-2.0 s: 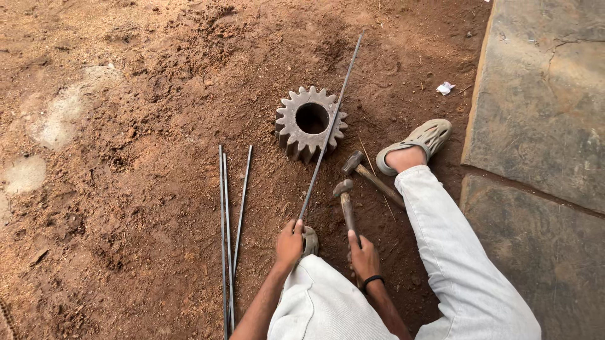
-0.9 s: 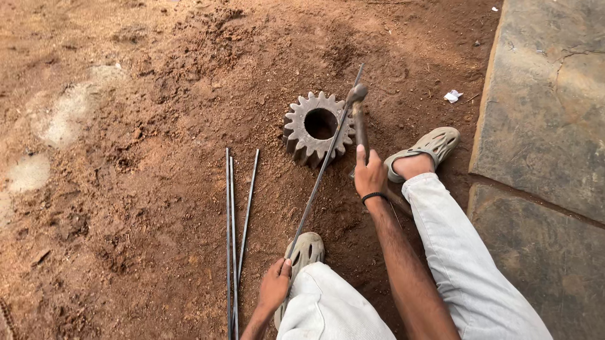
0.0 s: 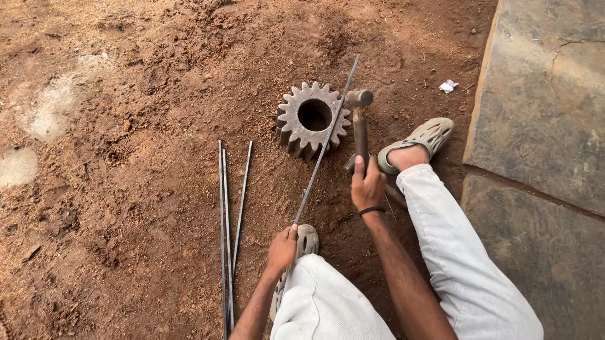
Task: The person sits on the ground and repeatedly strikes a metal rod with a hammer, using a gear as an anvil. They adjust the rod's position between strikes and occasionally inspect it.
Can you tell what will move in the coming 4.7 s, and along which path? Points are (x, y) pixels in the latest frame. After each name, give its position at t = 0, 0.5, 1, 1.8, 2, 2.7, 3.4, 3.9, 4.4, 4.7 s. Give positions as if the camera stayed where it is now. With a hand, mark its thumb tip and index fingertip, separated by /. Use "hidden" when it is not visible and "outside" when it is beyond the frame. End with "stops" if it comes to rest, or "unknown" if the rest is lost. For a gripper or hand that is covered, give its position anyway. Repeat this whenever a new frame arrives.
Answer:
thin metal rod: (327, 142) (324, 149) (323, 152) (365, 118) (365, 114) (366, 114) (367, 115) (337, 122) (341, 108) (340, 110)
ball-peen hammer with wooden handle: (360, 134) (346, 140) (364, 159) (352, 223) (352, 224) (352, 224) (353, 226) (350, 220) (372, 153) (356, 136)
left hand: (294, 225)/(296, 239) (288, 234)/(290, 239) (287, 237)/(289, 244) (365, 144)/(383, 143) (370, 141)/(388, 137) (374, 141)/(388, 136) (379, 143)/(384, 138) (323, 202)/(330, 203) (315, 194)/(319, 208) (313, 196)/(317, 206)
right hand: (357, 158)/(357, 168) (348, 158)/(352, 169) (361, 171)/(362, 187) (386, 139)/(387, 156) (377, 168)/(377, 183) (352, 239)/(352, 252) (353, 238)/(353, 254) (352, 236)/(352, 252) (362, 187)/(358, 189) (354, 162)/(355, 168)

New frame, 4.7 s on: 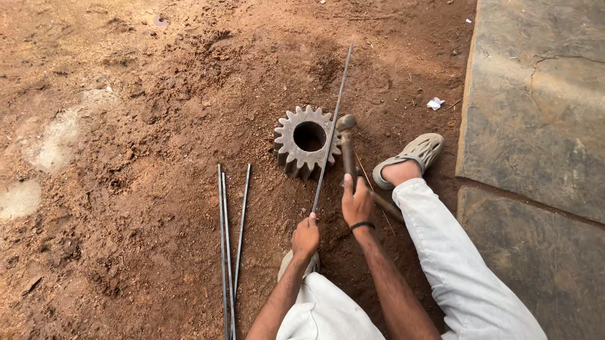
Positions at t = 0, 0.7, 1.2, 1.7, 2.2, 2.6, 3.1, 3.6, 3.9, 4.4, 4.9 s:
thin metal rod: (333, 130) (332, 134) (343, 139) (355, 130) (355, 129) (349, 133) (331, 116) (334, 112) (334, 114) (334, 123) (336, 120)
ball-peen hammer with wooden handle: (349, 154) (335, 172) (344, 244) (345, 247) (345, 246) (345, 246) (348, 220) (344, 158) (349, 152) (355, 190) (352, 233)
left hand: (311, 214)/(316, 225) (309, 219)/(313, 233) (342, 187)/(355, 181) (366, 159)/(381, 160) (367, 159)/(379, 157) (356, 170)/(367, 169) (319, 201)/(327, 213) (319, 193)/(322, 207) (317, 194)/(320, 209) (310, 210)/(316, 224) (319, 185)/(324, 198)
right hand: (349, 179)/(350, 185) (350, 167)/(356, 179) (381, 153)/(386, 170) (382, 157)/(386, 175) (380, 158)/(384, 177) (376, 165)/(379, 184) (355, 243)/(352, 259) (343, 183)/(346, 190) (349, 175)/(351, 186) (356, 208)/(355, 222) (357, 251)/(361, 267)

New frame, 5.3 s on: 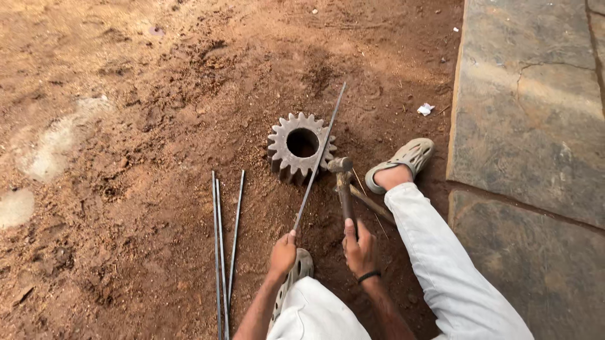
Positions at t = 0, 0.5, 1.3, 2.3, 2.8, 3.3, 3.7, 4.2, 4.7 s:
thin metal rod: (320, 157) (317, 163) (309, 190) (298, 206) (313, 190) (335, 166) (359, 139) (388, 118) (389, 120)
ball-peen hammer with wooden handle: (345, 197) (333, 167) (346, 156) (341, 157) (355, 200) (373, 254) (354, 249) (354, 256) (352, 257)
left hand: (293, 228)/(295, 243) (291, 236)/(294, 249) (277, 272)/(279, 277) (266, 290)/(266, 290) unknown
right hand: (348, 224)/(346, 238) (336, 184)/(341, 191) (343, 177)/(348, 194) (338, 169)/(341, 183) unknown

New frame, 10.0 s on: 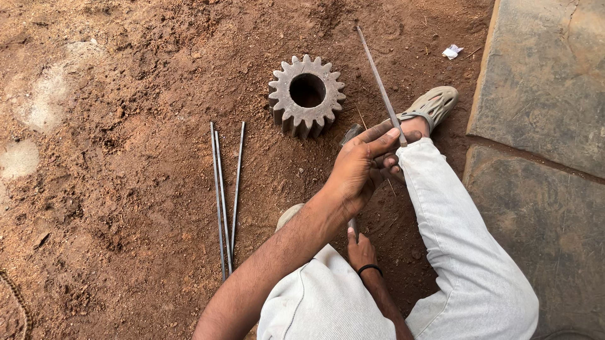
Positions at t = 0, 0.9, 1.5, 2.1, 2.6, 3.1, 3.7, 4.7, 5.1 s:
thin metal rod: (381, 86) (329, 117) (323, 126) (313, 141) (311, 147) (310, 154) (307, 165) (302, 168) (305, 163)
ball-peen hammer with wooden handle: (354, 225) (349, 210) (352, 208) (353, 204) (340, 116) (347, 110) (357, 105) (356, 91) (379, 73)
left hand: (396, 132)/(400, 125) (313, 160)/(322, 168) (296, 179)/(297, 191) (284, 211)/(286, 221) (283, 211)/(284, 214) (278, 228)/(280, 233) (276, 238)/(275, 242) (270, 241)/(272, 246) (272, 237)/(271, 242)
right hand: (351, 229)/(352, 241) (350, 227)/(351, 242) (353, 226)/(355, 241) (356, 219)/(355, 237) (342, 135)/(347, 149) (345, 128)/(351, 137) (352, 126)/(359, 139) (353, 118)/(358, 130) (369, 108)/(370, 119)

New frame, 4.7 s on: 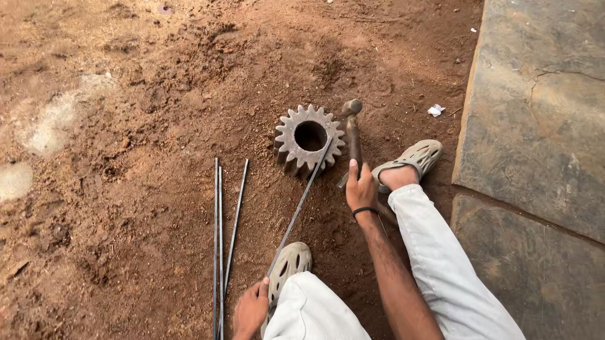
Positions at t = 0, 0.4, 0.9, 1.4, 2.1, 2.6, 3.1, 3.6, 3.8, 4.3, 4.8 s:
thin metal rod: (300, 207) (303, 202) (306, 196) (314, 184) (336, 146) (354, 143) (367, 137) stops
ball-peen hammer with wooden handle: (354, 140) (375, 126) (356, 138) (366, 138) (341, 247) (342, 252) (342, 254) (343, 258) stops
left hand: (265, 279)/(265, 286) (267, 275)/(264, 280) (274, 267)/(273, 272) (285, 249)/(285, 255) (331, 178)/(335, 178) (357, 187)/(363, 179) (375, 169)/(373, 162) (375, 166)/(376, 160) (376, 167)/(376, 161) stops
right hand: (350, 163)/(354, 175) (366, 156)/(366, 165) (351, 167)/(354, 176) (359, 164)/(359, 171) (383, 157)/(383, 172) (380, 164)/(380, 180) (381, 164)/(380, 182) (382, 164)/(380, 182) (382, 165)/(380, 184) (383, 165)/(381, 185) (343, 270)/(341, 290)

